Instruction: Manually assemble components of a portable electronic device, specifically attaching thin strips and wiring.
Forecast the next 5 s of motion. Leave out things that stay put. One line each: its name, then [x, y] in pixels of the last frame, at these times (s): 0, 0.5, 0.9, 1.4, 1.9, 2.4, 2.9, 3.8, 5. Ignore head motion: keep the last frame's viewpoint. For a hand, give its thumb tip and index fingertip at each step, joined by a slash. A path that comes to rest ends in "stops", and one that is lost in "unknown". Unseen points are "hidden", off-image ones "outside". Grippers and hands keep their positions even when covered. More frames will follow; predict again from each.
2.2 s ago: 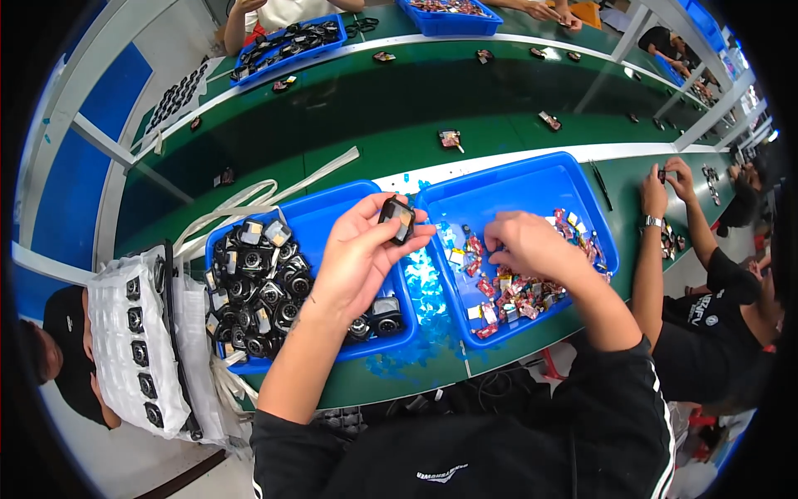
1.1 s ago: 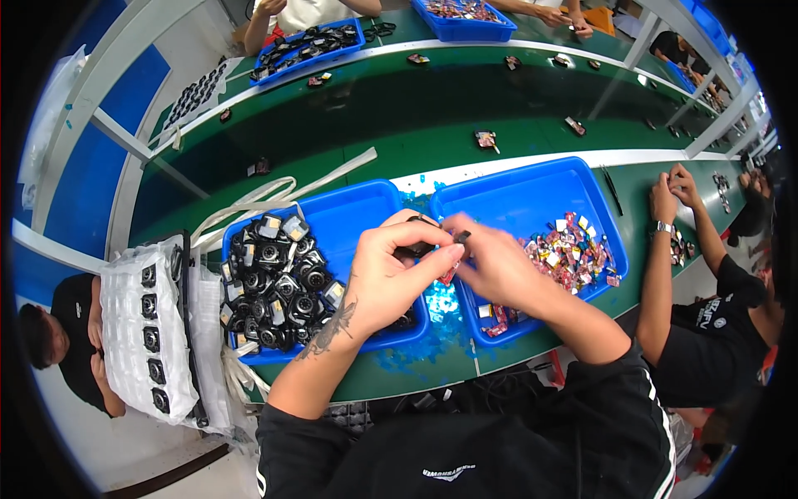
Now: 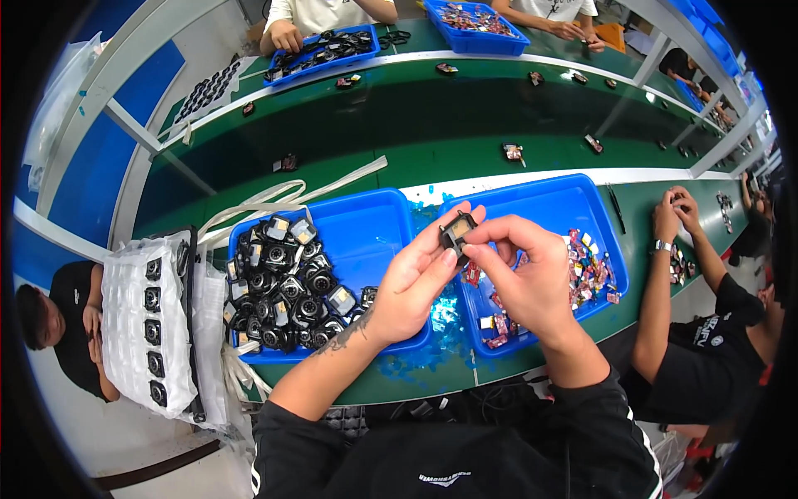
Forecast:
black plastic device housing: [458, 232] [464, 236] [457, 242] [451, 233] [457, 224] [463, 252] [458, 254] [469, 243] [499, 150]
red circuit board with battery and ribbon: [471, 272] [473, 285] [460, 273] [452, 268] [466, 264] [476, 280] [476, 268] [473, 262] [491, 148]
left hand: [453, 251]/[464, 204] [460, 263]/[471, 216] [442, 240]/[455, 208] [434, 229]/[436, 216] [442, 251]/[454, 230] [463, 285]/[473, 269] [461, 276]/[466, 266] [462, 262]/[464, 210] [156, 421]/[133, 385]
right hand: [472, 249]/[473, 239] [470, 254]/[475, 247] [463, 288]/[490, 251] [470, 258]/[475, 236] [476, 278]/[474, 256] [494, 273]/[493, 263] [487, 272]/[489, 262] [472, 254]/[488, 227] [323, 247]/[316, 238]

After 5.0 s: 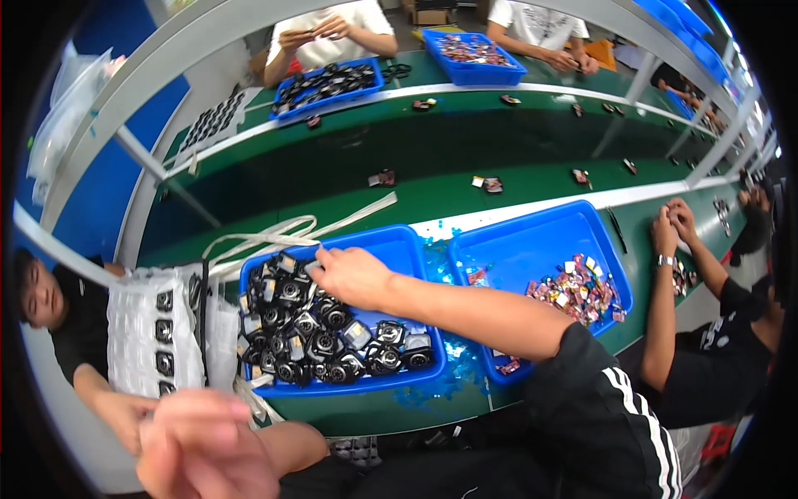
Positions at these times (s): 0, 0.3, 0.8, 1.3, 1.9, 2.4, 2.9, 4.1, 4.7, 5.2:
black plastic device housing: [313, 269] [344, 264] [426, 250] [451, 264] [412, 244] [441, 257] [452, 259] [456, 262] [459, 274] [472, 282]
red circuit board with battery and ribbon: hidden hidden [477, 277] [481, 293] [449, 269] [470, 286] [457, 297] [475, 288] [482, 309] [468, 296]
left hand: [186, 458]/[163, 424] [367, 256]/[374, 233] [424, 247]/[433, 240] [475, 295]/[478, 274] [446, 264]/[445, 259] [459, 277]/[471, 266] [450, 281]/[452, 234] [449, 276]/[447, 230] [465, 307]/[475, 287] [473, 303]/[482, 261]
right hand: [330, 283]/[323, 274] [389, 283]/[383, 276] [485, 262]/[487, 257] [497, 276]/[501, 268] [475, 307]/[471, 301] [489, 285]/[488, 272] [464, 273]/[461, 262] [478, 284]/[495, 254] [498, 296]/[497, 288] [485, 289]/[501, 268]

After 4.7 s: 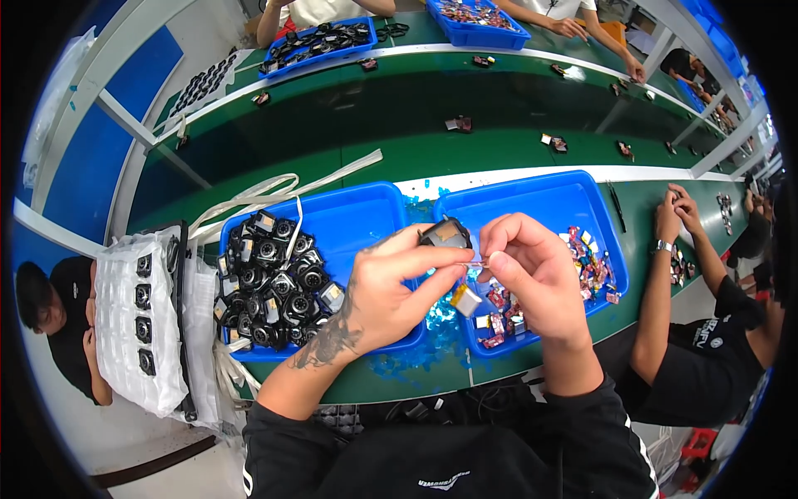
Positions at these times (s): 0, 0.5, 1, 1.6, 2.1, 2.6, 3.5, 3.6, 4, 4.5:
black plastic device housing: [445, 237] [452, 248] [421, 246] [388, 250] [398, 255] [412, 243] [454, 154] [450, 156] [479, 162] [479, 162]
red circuit board with battery and ribbon: [468, 277] [448, 263] [430, 265] [378, 258] [391, 261] [402, 252] [446, 149] [442, 154] [472, 158] [472, 158]
black plastic device housing: hidden hidden hidden hidden hidden hidden hidden hidden [340, 255] [387, 235]
left hand: [450, 274]/[462, 252] [459, 270]/[472, 224] [455, 258]/[454, 204] [445, 247]/[442, 198] [445, 247]/[436, 195] [443, 244]/[424, 200] [336, 306]/[339, 276] [332, 308]/[339, 277] [339, 244]/[340, 227] [399, 234]/[397, 221]
right hand: [486, 264]/[486, 255] [474, 255]/[492, 233] [461, 251]/[469, 213] [470, 242]/[460, 220] [467, 250]/[467, 239] [463, 245]/[466, 203] [464, 151]/[468, 135] [462, 151]/[465, 134] [526, 168]/[525, 163] [543, 251]/[543, 243]

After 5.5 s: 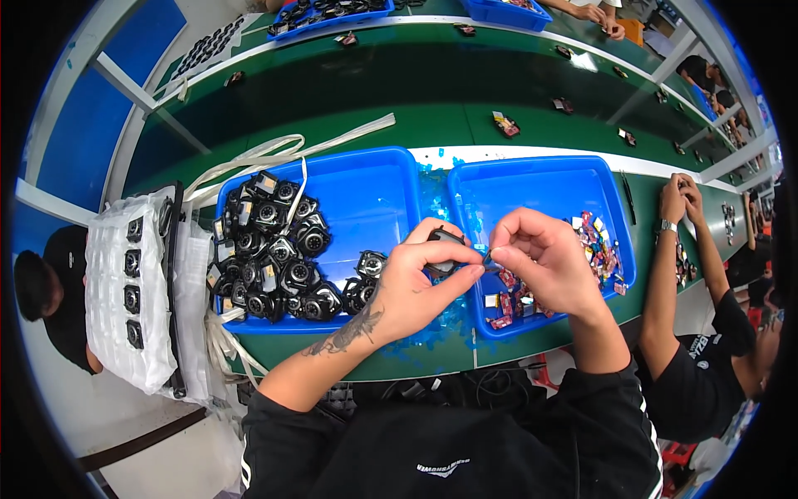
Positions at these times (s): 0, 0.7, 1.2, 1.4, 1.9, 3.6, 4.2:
black plastic device housing: [443, 251] [425, 252] [429, 253] [422, 252] [421, 254] [451, 234] [441, 234]
red circuit board with battery and ribbon: [489, 266] [462, 266] [468, 256] [461, 247] [458, 243] [457, 265] [462, 259]
left hand: [478, 277]/[479, 261] [457, 259]/[456, 250] [459, 268]/[459, 257] [451, 260]/[450, 250] [451, 255]/[453, 253] [447, 261]/[443, 207] [444, 258]/[460, 233]
right hand: [492, 254]/[496, 247] [478, 242]/[481, 232] [473, 247]/[477, 241] [468, 264]/[471, 257] [476, 253]/[468, 235] [454, 244]/[474, 228] [480, 263]/[483, 254]

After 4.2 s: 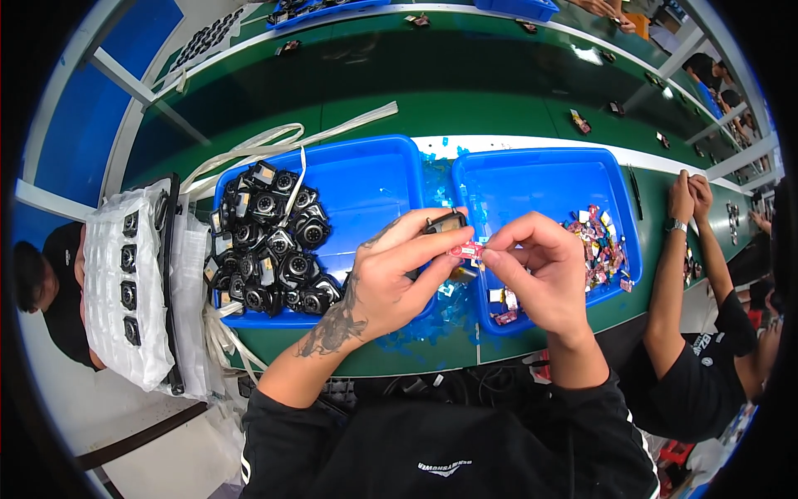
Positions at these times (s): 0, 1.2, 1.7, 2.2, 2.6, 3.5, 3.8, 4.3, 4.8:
black plastic device housing: [445, 226] [455, 238] [417, 232] [458, 101] [542, 128] stops
red circuit board with battery and ribbon: [466, 252] [466, 262] [428, 255] [450, 95] [537, 120] stops
left hand: [448, 252]/[466, 226] [457, 262]/[476, 217] [444, 245]/[430, 193] [477, 287]/[505, 274] [412, 231]/[410, 224] [332, 207]/[310, 175] [371, 228]/[369, 197] [381, 201]/[387, 173] [445, 198]/[443, 194]
right hand: [487, 257]/[489, 248] [476, 256]/[490, 221] [461, 243]/[463, 204] [468, 110]/[474, 87] [492, 120]/[491, 85] [517, 266]/[519, 255] [528, 261]/[531, 252] [569, 226]/[571, 219] [538, 295]/[539, 289]

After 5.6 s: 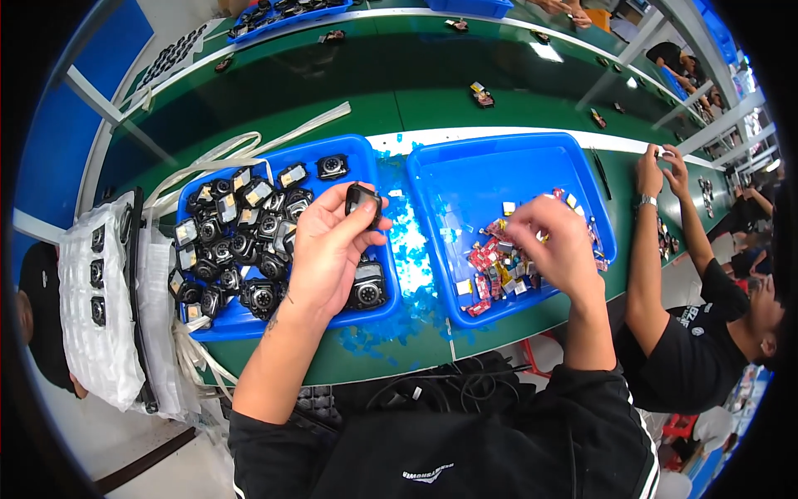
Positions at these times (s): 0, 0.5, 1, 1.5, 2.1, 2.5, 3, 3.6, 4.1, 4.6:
black plastic device housing: [363, 203] [389, 223] [408, 232] [380, 229] [385, 218] [384, 209] [429, 222] [434, 230] [435, 223] [409, 214]
red circuit board with battery and ribbon: [497, 232] [480, 249] [464, 261] [430, 244] [438, 236] [436, 243] [443, 252] [449, 266] [447, 263] [440, 238]
left hand: [369, 195]/[369, 183] [406, 221]/[412, 195] [443, 271]/[450, 242] [421, 242]/[417, 235] [401, 226]/[408, 195] [377, 205]/[390, 192] [427, 247]/[431, 201] [430, 257]/[435, 215] [422, 247]/[422, 195] [417, 241]/[431, 213]
right hand: [523, 222]/[527, 211] [506, 238]/[513, 228] [478, 259]/[487, 251] [453, 254]/[460, 247] [463, 207]/[463, 195] [443, 232]/[438, 214] [448, 236]/[446, 217] [445, 242]/[444, 239] [433, 229]/[459, 208] [454, 239]/[451, 222]

